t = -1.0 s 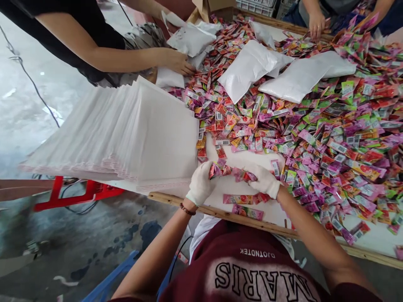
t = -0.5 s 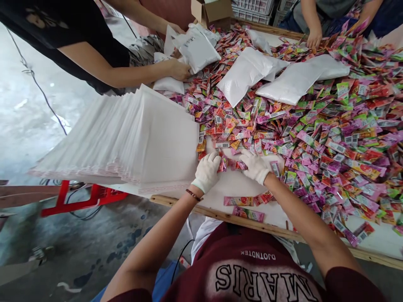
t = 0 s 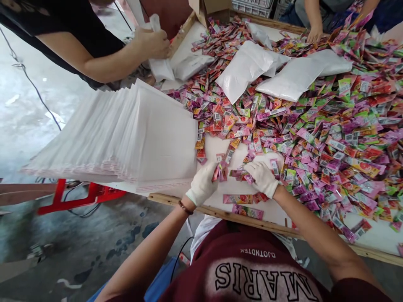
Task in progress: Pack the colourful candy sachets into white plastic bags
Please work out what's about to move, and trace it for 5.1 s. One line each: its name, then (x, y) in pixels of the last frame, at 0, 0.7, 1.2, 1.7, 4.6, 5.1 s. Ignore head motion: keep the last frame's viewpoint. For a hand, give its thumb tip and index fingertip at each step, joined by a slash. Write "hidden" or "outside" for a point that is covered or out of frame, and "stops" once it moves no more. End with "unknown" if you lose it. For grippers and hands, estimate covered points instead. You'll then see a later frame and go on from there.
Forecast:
bunch of colourful candy sachets: (221, 169) (230, 146) (219, 164) (271, 182) (284, 182) (269, 174)
left hand: (215, 176)/(220, 167) (226, 155)/(226, 148) (217, 174)/(215, 169) (265, 190)/(263, 181) (282, 192)/(279, 188) (268, 170)/(272, 176)
right hand: (250, 179)/(243, 172) (256, 149)/(259, 141) unknown

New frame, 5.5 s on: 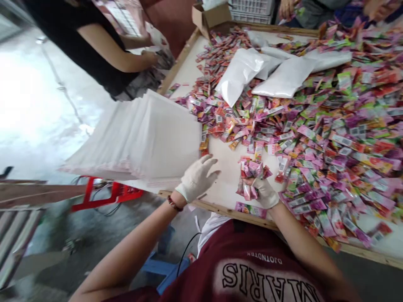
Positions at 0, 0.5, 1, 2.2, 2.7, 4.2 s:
bunch of colourful candy sachets: (251, 178) (265, 177) (265, 184) (258, 180) (257, 180) (268, 135)
white plastic mailer bag: (173, 141) (172, 145) (241, 157) (237, 150) (241, 147) (256, 152)
left hand: (217, 173)/(219, 163) (185, 164)/(185, 160) (258, 177)/(260, 177) (253, 173)/(257, 168) (254, 173)/(258, 166) (251, 139)/(239, 142)
right hand: (244, 180)/(242, 185) (257, 180)/(259, 186) (260, 195)/(262, 184) (253, 186)/(258, 174) (256, 184)/(258, 168) (289, 141)/(295, 147)

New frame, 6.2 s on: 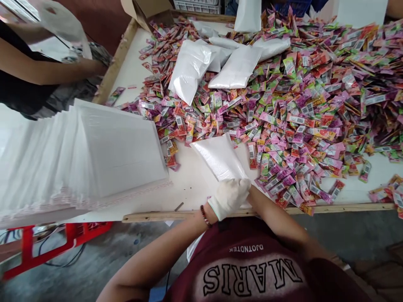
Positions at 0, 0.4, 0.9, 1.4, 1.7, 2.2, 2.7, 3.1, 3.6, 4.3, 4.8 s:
white plastic mailer bag: (222, 161) (219, 164) (218, 162) (216, 162) (218, 162) (218, 160) (217, 156) (216, 155) (215, 151) (205, 136) (128, 54)
left hand: (247, 188)/(245, 187) (238, 167)/(242, 158) (235, 166)/(239, 160) (234, 168)/(238, 161) (241, 171)/(241, 160) (237, 174)/(243, 166) (234, 178)/(232, 177) (210, 190)/(212, 191) (204, 175)/(203, 182) (190, 144)/(191, 143) (219, 136)/(212, 126)

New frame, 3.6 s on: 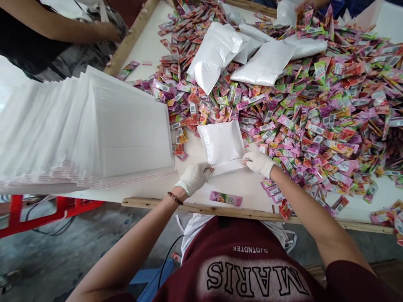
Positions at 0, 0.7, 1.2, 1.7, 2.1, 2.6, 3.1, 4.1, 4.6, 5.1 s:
white plastic mailer bag: (223, 147) (215, 131) (155, 32) stops
bunch of colourful candy sachets: hidden hidden hidden hidden (217, 135) (215, 123) (208, 121) (221, 143) (214, 139) (239, 174)
left hand: (212, 171)/(209, 178) (215, 138)/(212, 137) (233, 133)/(227, 121) (218, 166)/(217, 161) (218, 139)/(212, 143) (218, 128)/(214, 123) (214, 126)/(211, 125) (226, 151)/(222, 150) (224, 145)/(222, 143) (235, 177)/(242, 172)
right hand: (243, 164)/(243, 165) (254, 153)/(245, 154) (257, 142)/(262, 128) (257, 181)/(253, 165) (227, 143)/(231, 143) (253, 135)/(255, 131) (256, 134)/(254, 131) (262, 174)/(253, 163) (280, 168)/(274, 162) (274, 150)/(268, 141)

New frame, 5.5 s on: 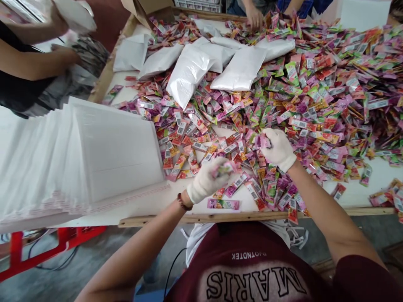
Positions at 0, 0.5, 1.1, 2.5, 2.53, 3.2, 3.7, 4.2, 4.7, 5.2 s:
bunch of colourful candy sachets: (224, 169) (229, 140) (231, 138) (247, 141) (245, 140) (239, 182) (239, 185) (217, 184) (223, 184) (239, 194)
left hand: (230, 172)/(230, 168) (230, 147)/(229, 142) (238, 146)/(234, 144) (264, 147)/(259, 146) (261, 148)/(256, 147) (242, 188)/(242, 179) (238, 191)/(241, 180) (218, 191)/(218, 181) (219, 192)/(223, 178) (226, 206)/(231, 197)
right hand: (261, 144)/(259, 139) (273, 149)/(275, 152) (261, 173)/(255, 168) (266, 149)/(266, 150) (267, 150)/(267, 151) (261, 184)/(263, 179) (263, 186)/(264, 178) (253, 179)/(249, 170) (259, 183)/(258, 176) (251, 200)/(248, 185)

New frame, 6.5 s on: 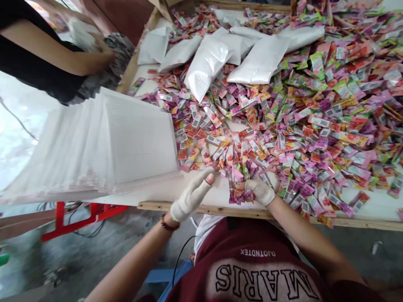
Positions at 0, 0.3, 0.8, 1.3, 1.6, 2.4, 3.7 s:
bunch of colourful candy sachets: (242, 183) (237, 145) (259, 178) (245, 185) (243, 187) (244, 180) (248, 176)
white plastic mailer bag: (140, 140) (137, 137) (213, 158) (222, 158) (222, 153) (215, 157) (209, 162)
left hand: (212, 177)/(220, 168) (143, 174)/(150, 165) (230, 180)/(224, 173) (242, 178)/(242, 183) (237, 172)/(241, 172) (240, 175)/(241, 169) (237, 169)/(235, 173)
right hand: (235, 186)/(233, 178) (231, 148)/(235, 146) (248, 192)/(249, 171) (247, 194)/(248, 174) (246, 196)/(246, 178) (242, 189)/(245, 171) (258, 175)/(253, 173)

